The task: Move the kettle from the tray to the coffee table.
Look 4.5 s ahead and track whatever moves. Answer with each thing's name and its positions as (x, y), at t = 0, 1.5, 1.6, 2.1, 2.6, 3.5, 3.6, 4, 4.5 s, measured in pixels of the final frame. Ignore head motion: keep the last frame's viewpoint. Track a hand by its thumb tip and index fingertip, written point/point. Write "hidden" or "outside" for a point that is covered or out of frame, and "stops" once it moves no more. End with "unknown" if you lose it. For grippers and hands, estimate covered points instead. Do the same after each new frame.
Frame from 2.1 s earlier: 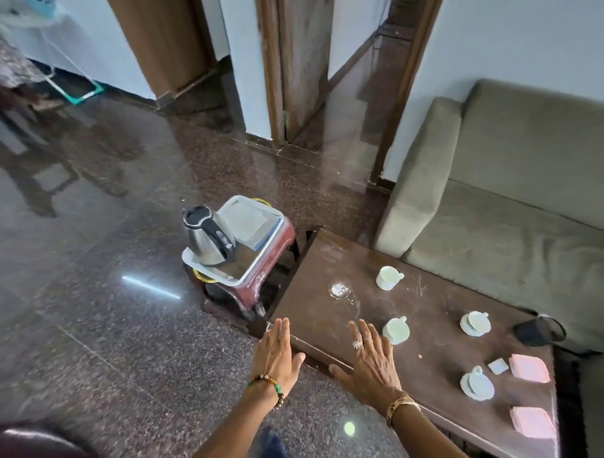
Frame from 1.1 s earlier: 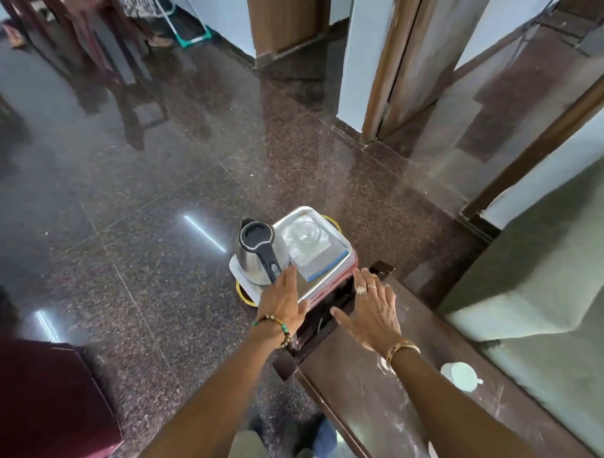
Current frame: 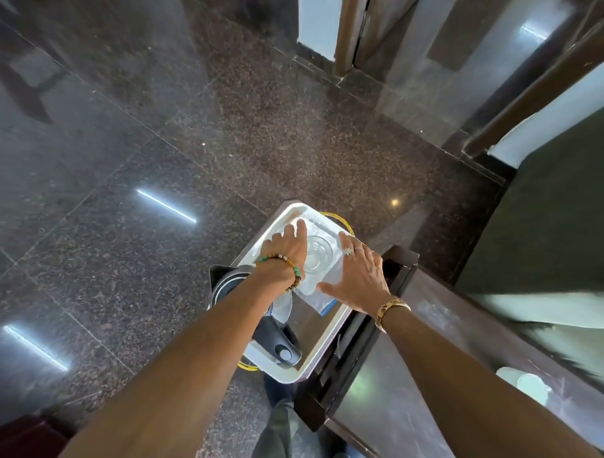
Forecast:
clear drinking glass: (317, 255) outside outside outside outside outside outside outside outside
left hand: (295, 276)/(299, 221) outside/(567, 446) outside outside outside outside outside outside outside
right hand: (317, 284)/(343, 232) outside outside outside outside outside outside outside outside

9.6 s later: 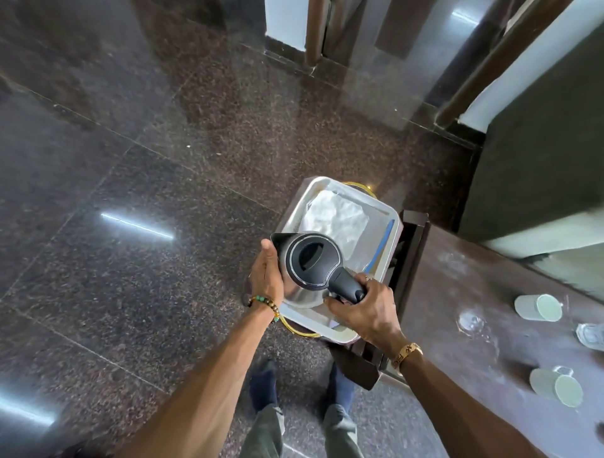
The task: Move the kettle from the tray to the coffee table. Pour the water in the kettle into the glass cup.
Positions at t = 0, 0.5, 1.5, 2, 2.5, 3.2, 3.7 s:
steel kettle with black lid and handle: (310, 269) (325, 265) outside outside outside outside outside
left hand: (263, 239)/(290, 245) (291, 219)/(309, 230) outside outside outside outside outside
right hand: (326, 297)/(344, 289) (342, 303)/(360, 308) outside outside outside outside outside

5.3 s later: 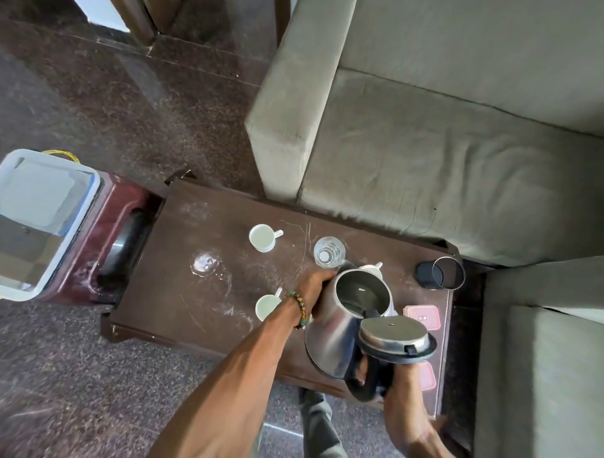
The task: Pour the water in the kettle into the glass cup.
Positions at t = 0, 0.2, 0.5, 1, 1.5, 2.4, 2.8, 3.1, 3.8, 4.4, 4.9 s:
steel kettle with black lid and handle: (349, 321) (344, 317) (336, 312) (330, 303) (328, 305) (330, 316) stops

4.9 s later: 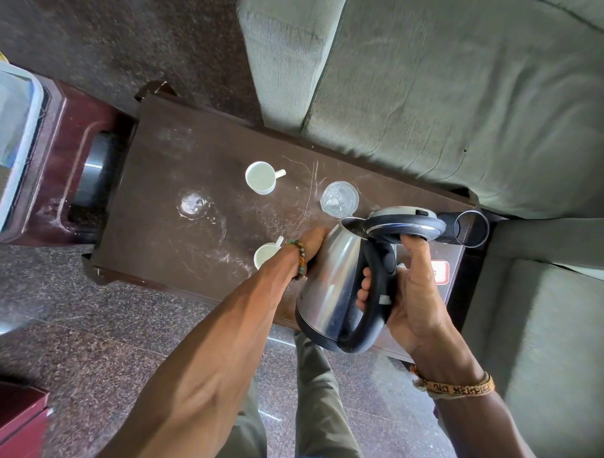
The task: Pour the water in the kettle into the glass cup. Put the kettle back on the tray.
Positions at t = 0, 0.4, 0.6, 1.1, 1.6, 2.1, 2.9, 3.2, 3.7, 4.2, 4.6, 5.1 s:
steel kettle with black lid and handle: (341, 283) (343, 280) (346, 278) (356, 276) (356, 300) (346, 306) outside outside outside outside outside outside
left hand: (335, 233)/(340, 247) (342, 225)/(345, 243) (343, 224)/(346, 239) (356, 222)/(355, 232) (365, 224)/(373, 237) (308, 237)/(331, 244) outside outside outside outside outside outside
right hand: (399, 232)/(365, 273) (403, 239)/(371, 278) (418, 244)/(370, 283) (447, 293)/(365, 289) (442, 403)/(353, 351) outside outside outside outside outside outside outside

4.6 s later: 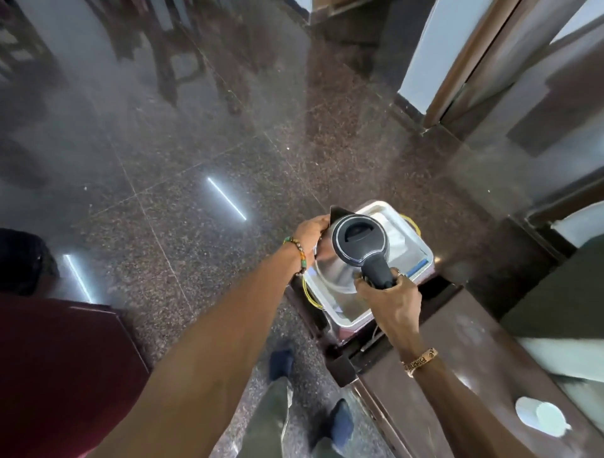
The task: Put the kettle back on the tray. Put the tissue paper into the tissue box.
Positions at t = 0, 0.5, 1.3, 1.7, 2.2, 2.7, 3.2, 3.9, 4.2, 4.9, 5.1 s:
steel kettle with black lid and handle: (351, 252) (340, 248) (337, 255) (337, 253) (339, 260) (339, 260) hidden hidden hidden hidden hidden
left hand: (329, 221)/(339, 218) (319, 225)/(331, 218) (316, 231)/(325, 226) (323, 224)/(329, 228) (367, 194)/(365, 185) (538, 214)/(561, 172) outside unknown
right hand: (358, 275)/(376, 290) (344, 264)/(358, 272) (342, 272)/(355, 276) (344, 278)/(354, 277) (366, 236)/(404, 219) (560, 250)/outside outside unknown

